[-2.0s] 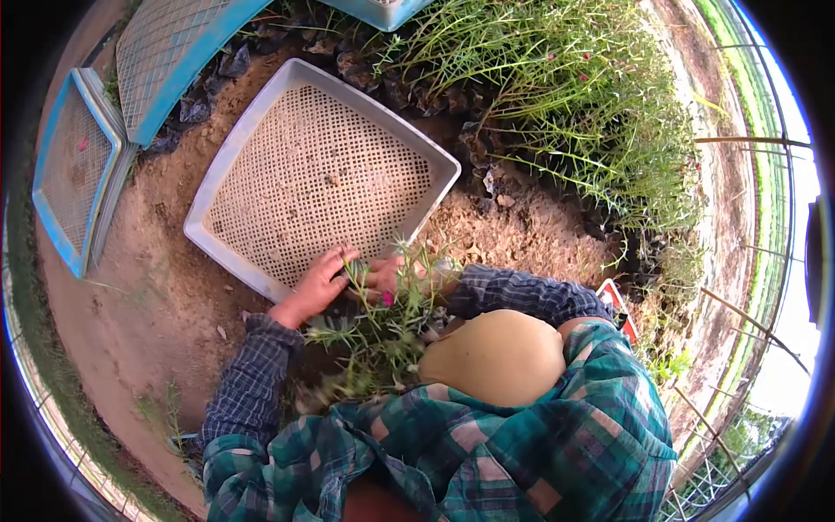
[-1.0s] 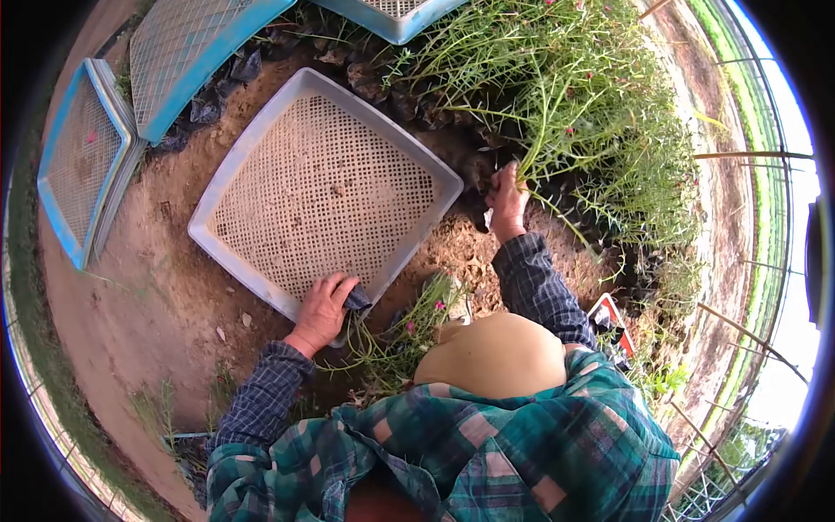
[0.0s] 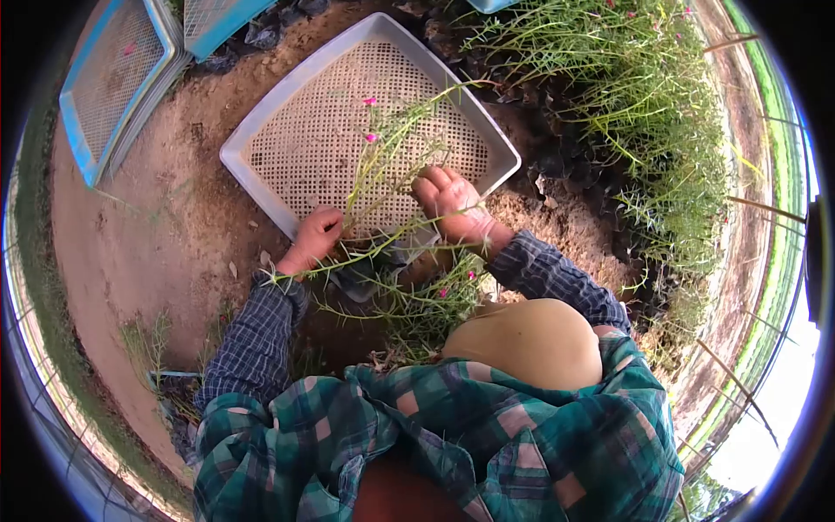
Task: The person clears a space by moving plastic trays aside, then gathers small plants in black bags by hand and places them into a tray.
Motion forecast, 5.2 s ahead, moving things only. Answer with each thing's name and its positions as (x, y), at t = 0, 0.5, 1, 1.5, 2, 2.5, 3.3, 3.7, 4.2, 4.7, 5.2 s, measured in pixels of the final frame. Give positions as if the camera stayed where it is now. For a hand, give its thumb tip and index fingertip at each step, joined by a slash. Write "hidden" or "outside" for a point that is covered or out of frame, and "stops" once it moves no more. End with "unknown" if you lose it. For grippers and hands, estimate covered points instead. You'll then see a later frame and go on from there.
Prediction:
flowering plant in black bag: hidden (526, 97) (526, 97) (520, 98) (363, 230) (363, 231) (356, 230) (355, 232) (326, 231) hidden hidden
flowering plant in black bag: hidden hidden hidden hidden (472, 63) (463, 50) (486, 64) (458, 45) (333, 194) (343, 205) (342, 212)
flowering plant in black bag: hidden hidden hidden hidden hidden hidden hidden hidden hidden (432, 29) (407, 10)
left hand: (346, 224)/(346, 222) (343, 234)/(322, 237) (351, 231)/(327, 237) (353, 230)/(331, 238) (359, 215)/(367, 203) (366, 228)/(368, 209) (361, 228)/(366, 209) (351, 209)/(359, 200) (314, 181)/(319, 165) (326, 194)/(335, 177) (280, 176)/(301, 175)
right hand: (425, 212)/(415, 189) (467, 234)/(471, 234) (517, 122)/(530, 118) (519, 95)/(519, 97) (384, 230)/(364, 220) (445, 54)/(454, 49) (509, 63)/(504, 65) (452, 54)/(445, 46) (358, 203)/(328, 185) (359, 201)/(345, 181) (417, 20)/(423, 11)

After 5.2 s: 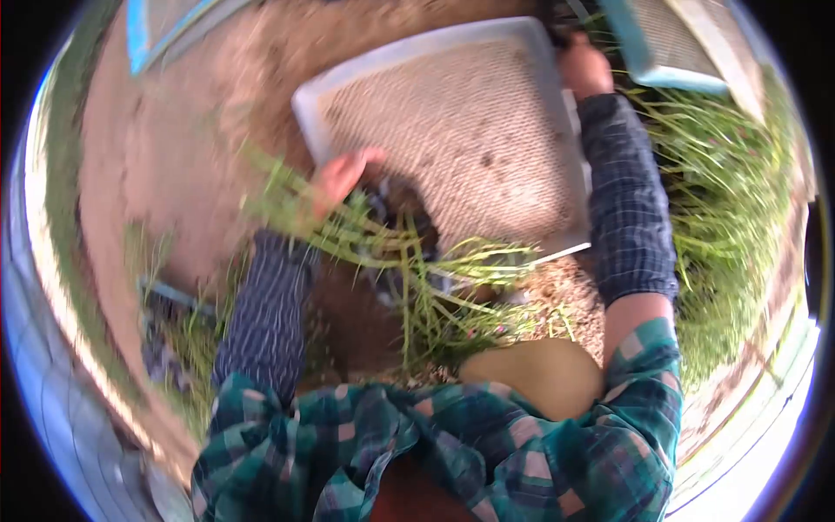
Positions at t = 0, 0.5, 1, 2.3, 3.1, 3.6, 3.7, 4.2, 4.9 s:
flowering plant in black bag: (564, 33) (590, 47) (405, 157) (403, 167) stops
flowering plant in black bag: hidden hidden (621, 105) (627, 103) (598, 117) (381, 128) (394, 132) (385, 130) (384, 129)
flowering plant in black bag: hidden hidden hidden hidden hidden hidden (647, 148) (641, 145) (616, 170)
left hand: (362, 156)/(383, 159) (336, 138)/(371, 152) (396, 116)/(410, 130) (414, 180)/(417, 158) (403, 167)/(412, 158) (373, 99)/(375, 87) (390, 127)/(389, 101) (372, 134)/(383, 105) (373, 133)/(382, 103)
right hand: (566, 45)/(575, 39) (587, 63)/(593, 55) (429, 192)/(418, 177) (639, 113)/(640, 112) (623, 145)/(622, 148) (387, 175)/(389, 163) (409, 189)/(408, 176) (645, 167)/(647, 164) (631, 186)/(630, 185)

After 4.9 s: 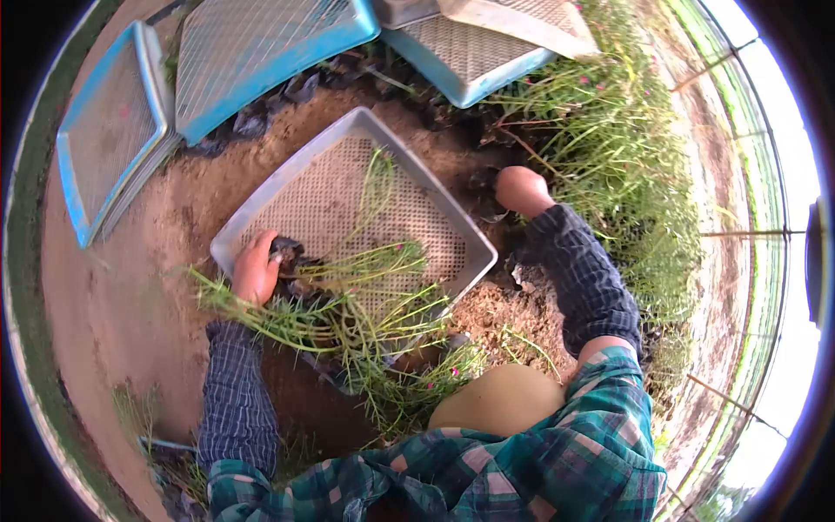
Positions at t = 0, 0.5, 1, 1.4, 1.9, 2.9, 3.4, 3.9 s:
flowering plant in black bag: (485, 189) (288, 178) (264, 216) stops
flowering plant in black bag: hidden hidden hidden (535, 193) (526, 191) (435, 300) (439, 305) (441, 304)
flowering plant in black bag: hidden hidden hidden hidden hidden (563, 219) (556, 216) (530, 225)
left hand: (276, 258)/(273, 232) (226, 221)/(239, 215) (182, 230)/(196, 221) (306, 143)/(313, 144) (411, 280)/(394, 291) (419, 305)/(426, 284) (429, 324)/(437, 288) (436, 316)/(439, 285)
right hand: (503, 193)/(504, 194) (296, 193)/(296, 200) (391, 184)/(391, 180) (533, 202)/(539, 207) (537, 174)/(529, 185) (439, 336)/(418, 328) (552, 212)/(558, 216) (544, 227)/(546, 220)

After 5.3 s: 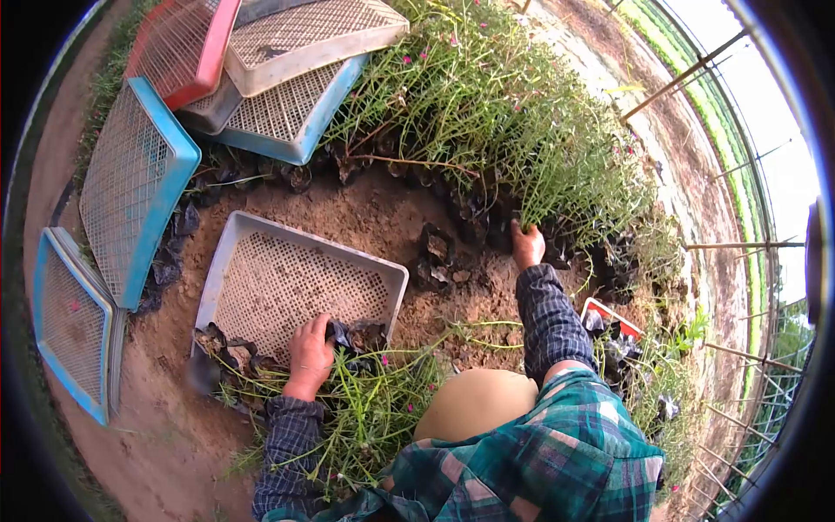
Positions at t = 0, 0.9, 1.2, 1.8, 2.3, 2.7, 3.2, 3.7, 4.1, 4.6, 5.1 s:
flowering plant in black bag: (509, 232) (382, 263) (312, 311) stops
flowering plant in black bag: hidden hidden (507, 214) (507, 214) (499, 204) (475, 220) (275, 303) (284, 305) (284, 303) (282, 318) (284, 316)
flowering plant in black bag: hidden hidden hidden hidden hidden hidden (423, 172) (398, 146) (405, 181) (423, 192) (319, 223)
left hand: (327, 340)/(325, 314) (309, 314)/(311, 305) (300, 309)/(301, 295) (304, 319)/(304, 299) (306, 319)/(306, 299) (309, 319)/(306, 298) (244, 282)/(256, 273) (289, 308)/(279, 288) (288, 306)/(280, 285) (289, 312)/(274, 294) (284, 313)/(274, 297)
right hand: (511, 220)/(519, 225) (390, 246)/(384, 240) (342, 329)/(319, 321) (475, 204)/(478, 217) (503, 180)/(504, 189) (490, 214)/(487, 224) (297, 317)/(281, 314) (386, 150)/(406, 146) (414, 173)/(410, 182) (424, 161)/(434, 165) (331, 219)/(326, 211)

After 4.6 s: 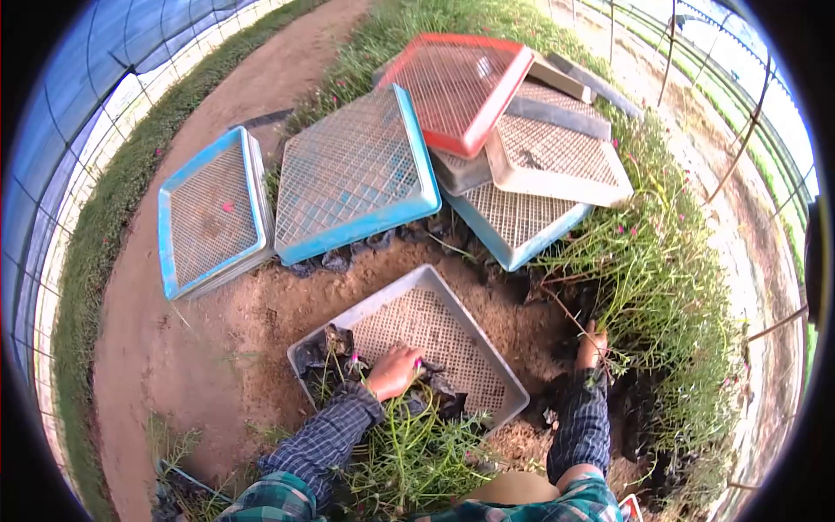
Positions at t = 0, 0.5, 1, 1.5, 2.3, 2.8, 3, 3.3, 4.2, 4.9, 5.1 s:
flowering plant in black bag: (577, 346) (517, 335) (523, 342) (527, 285) (522, 308) (399, 332) (405, 335) (404, 336) (406, 337) (405, 348) (405, 347)
flowering plant in black bag: hidden hidden hidden hidden hidden (549, 292) (549, 292) (554, 289) (551, 280) (534, 308) (457, 289)
left hand: (423, 371)/(422, 350) (418, 369)/(418, 352) (413, 369)/(417, 352) (415, 368)/(415, 351) (414, 366)/(416, 349) (389, 325)/(395, 318) (401, 342)/(405, 321) (398, 341)/(403, 322) (398, 343)/(403, 323) (399, 352)/(404, 332) (395, 345)/(399, 333)
right hand: (588, 320)/(592, 326) (511, 330)/(511, 322) (518, 322)/(519, 315) (527, 277)/(538, 284) (527, 313)/(531, 307) (394, 370)/(380, 359) (446, 352)/(434, 339) (555, 280)/(569, 282) (554, 265)/(560, 268) (547, 289)/(547, 287) (466, 279)/(468, 274)

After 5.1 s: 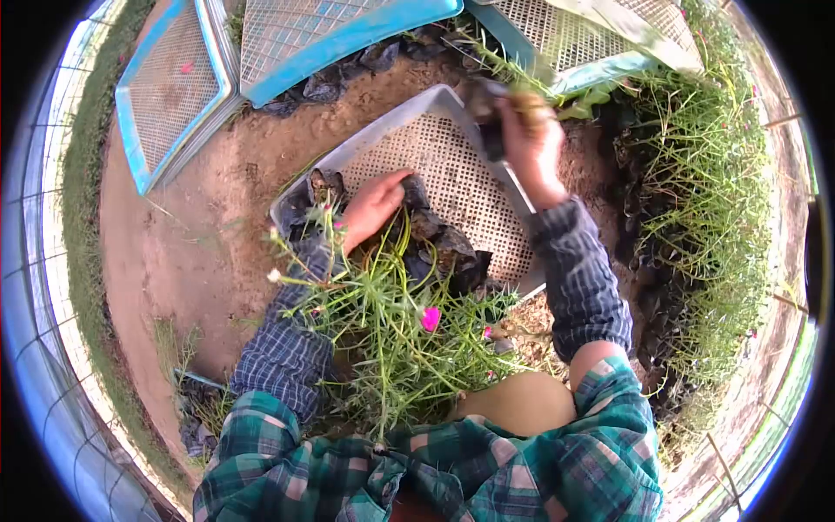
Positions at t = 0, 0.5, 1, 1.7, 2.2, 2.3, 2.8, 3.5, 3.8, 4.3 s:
flowering plant in black bag: (488, 115) (394, 155) (399, 168) stops
flowering plant in black bag: hidden (591, 116) (621, 122) (605, 162) (538, 281) (545, 281) (560, 294) stops
left hand: (400, 190)/(405, 172) (371, 153)/(376, 138) (378, 164)/(389, 151) (495, 292)/(494, 282) (512, 221)/(517, 226) (534, 240)/(540, 238) (531, 315)/(558, 297) (533, 315)/(551, 298) (531, 315)/(549, 298) (538, 310)/(548, 293)
right hand: (501, 103)/(503, 96) (408, 191)/(394, 176) (609, 128)/(624, 132) (597, 172)/(607, 179) (519, 305)/(515, 299) (522, 306)/(518, 299) (646, 276)/(658, 275) (677, 277)/(673, 285) (683, 251)/(679, 261) (671, 281)/(653, 280)

